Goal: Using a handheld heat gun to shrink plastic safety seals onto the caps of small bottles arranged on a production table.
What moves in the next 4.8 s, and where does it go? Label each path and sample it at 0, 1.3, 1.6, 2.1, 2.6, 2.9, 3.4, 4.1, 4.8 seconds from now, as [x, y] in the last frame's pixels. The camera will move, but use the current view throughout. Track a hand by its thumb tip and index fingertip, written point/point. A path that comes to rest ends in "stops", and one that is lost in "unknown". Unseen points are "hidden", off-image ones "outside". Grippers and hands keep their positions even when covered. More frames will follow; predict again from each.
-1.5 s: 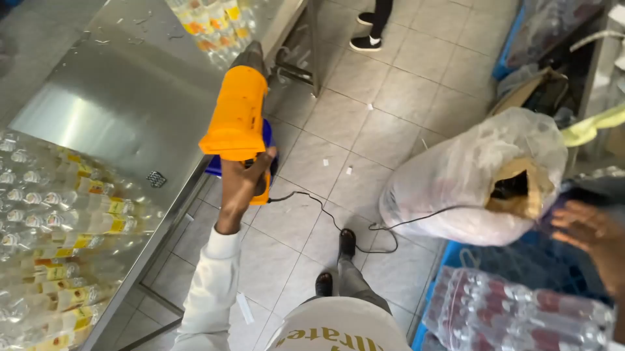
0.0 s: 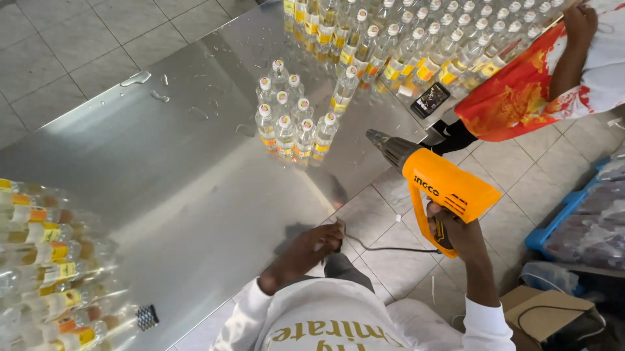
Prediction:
orange heat gun: [439, 182] [444, 88] [436, 85] [424, 122] [421, 123] [404, 126] [375, 120] [342, 110] [366, 96]
left hand: [337, 243]/[340, 225] [348, 82]/[340, 57] [339, 96]/[332, 72] [304, 134]/[301, 118] [305, 136]/[297, 118] [303, 138]/[295, 120] [279, 145]/[264, 129] [266, 138]/[249, 117] [260, 137]/[249, 117]
right hand: [430, 204]/[426, 207] [448, 109]/[453, 111] [440, 112]/[446, 114] [433, 134]/[439, 136] [423, 137]/[430, 141] [412, 141]/[420, 145] [386, 140]/[395, 145] [347, 133]/[367, 144] [373, 119]/[381, 129]

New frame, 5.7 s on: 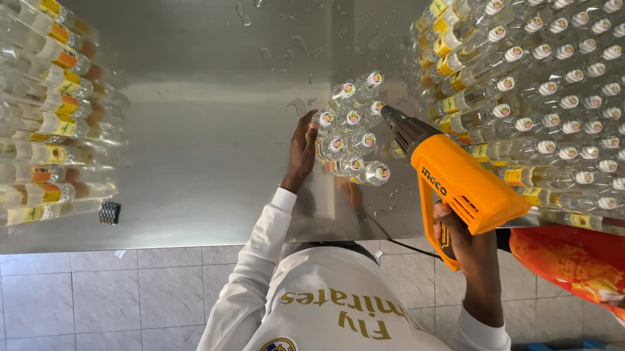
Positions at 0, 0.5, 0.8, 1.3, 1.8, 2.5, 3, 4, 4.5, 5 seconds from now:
orange heat gun: [457, 177] [443, 150] [434, 151] [497, 203] [545, 291] [576, 312] [575, 280] [618, 207] outside outside
clear bottle with yellow label and white cap: [398, 149] [398, 149] [398, 149] [398, 149] [398, 149] [398, 149] [407, 136] [389, 145] [384, 149] [384, 149]
left hand: [314, 123]/[316, 109] [313, 122]/[315, 111] [314, 123]/[315, 111] [317, 132]/[316, 111] [315, 126]/[332, 117] [416, 211]/[418, 202] [379, 149]/[405, 135] [387, 172]/[388, 159] [380, 180]/[391, 162] [372, 183]/[390, 164]
right hand: [440, 206]/[440, 221] [431, 182]/[427, 184] [422, 184]/[419, 191] [475, 229]/[471, 231] [512, 302]/[515, 292] [531, 314]/[536, 306] [566, 314]/[529, 302] [592, 228]/[571, 239] [596, 203]/[580, 216] [614, 144]/[589, 167]

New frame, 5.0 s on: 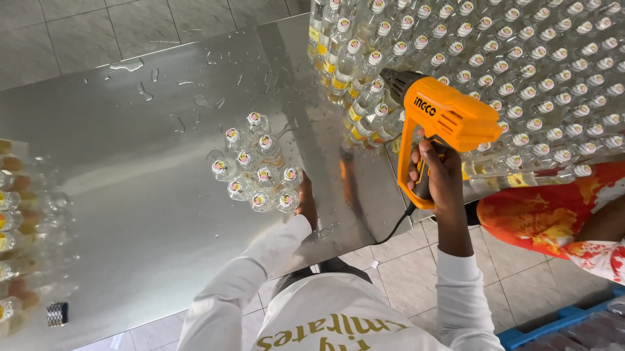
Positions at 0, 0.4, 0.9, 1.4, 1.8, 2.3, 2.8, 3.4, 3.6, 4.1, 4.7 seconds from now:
orange heat gun: [439, 112] [435, 88] [406, 71] [389, 34] outside outside outside [465, 1] [463, 81] [502, 181] [522, 185]
left hand: [295, 212]/[309, 189] [296, 213]/[315, 188] [324, 192]/[321, 179] [322, 194]/[322, 179] [322, 192]/[320, 177] [320, 194]/[319, 175] [312, 202]/[320, 176] [328, 207]/[322, 176] [330, 223]/[322, 177] stops
right hand: [421, 134]/[415, 158] [416, 118]/[410, 117] [389, 102]/[384, 101] [370, 61]/[373, 73] [358, 24]/[363, 42] outside/[351, 10] outside/[383, 6] [439, 49]/[432, 45] [451, 127]/[436, 118] [482, 208]/[468, 207] [499, 210]/[493, 203]

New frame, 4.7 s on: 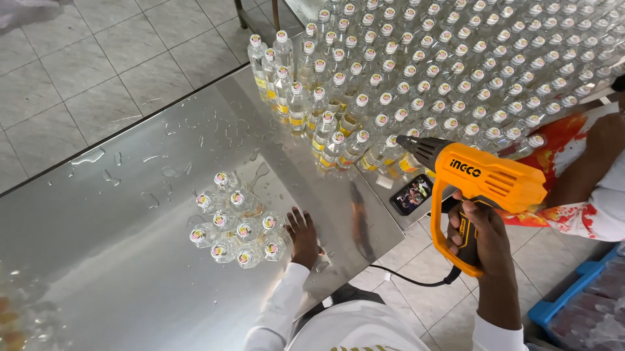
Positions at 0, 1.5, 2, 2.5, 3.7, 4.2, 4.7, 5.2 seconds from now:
orange heat gun: [477, 175] [402, 88] [374, 66] [358, 40] [501, 173] [500, 169] [479, 136] [456, 108]
right hand: [465, 204]/[458, 198] [388, 118]/[386, 121] [361, 93]/[364, 100] [344, 67]/[348, 76] [499, 204]/[479, 197] [487, 192]/[476, 190] [463, 164]/[452, 160] [442, 136]/[433, 134]

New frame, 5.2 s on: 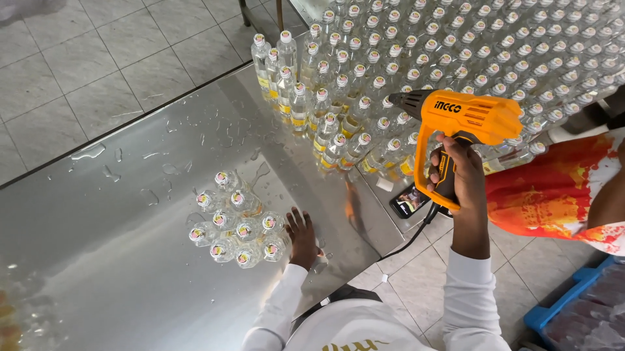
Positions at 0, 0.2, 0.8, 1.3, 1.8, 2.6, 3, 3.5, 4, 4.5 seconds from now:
orange heat gun: [461, 115] [456, 100] [424, 69] [403, 45] [386, 21] [413, 85] [526, 184] [536, 209] [531, 196] [515, 162]
right hand: [446, 142]/[437, 140] [443, 125]/[432, 126] [411, 93]/[404, 98] [389, 70]/[384, 75] [374, 42]/[370, 51] [410, 127]/[396, 115] [502, 222]/[495, 198] [508, 240]/[506, 224] [501, 228]/[498, 213] [484, 195]/[485, 189]

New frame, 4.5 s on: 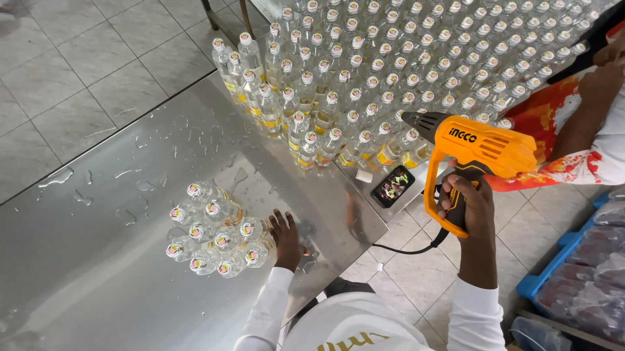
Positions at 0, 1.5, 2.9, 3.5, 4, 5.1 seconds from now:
orange heat gun: [474, 143] [408, 52] outside outside [332, 95] [398, 187]
right hand: [449, 179]/[450, 172] [389, 88]/[388, 80] [329, 31]/[329, 28] [310, 27]/[310, 27] [358, 121]/[337, 122] [413, 208]/[392, 201]

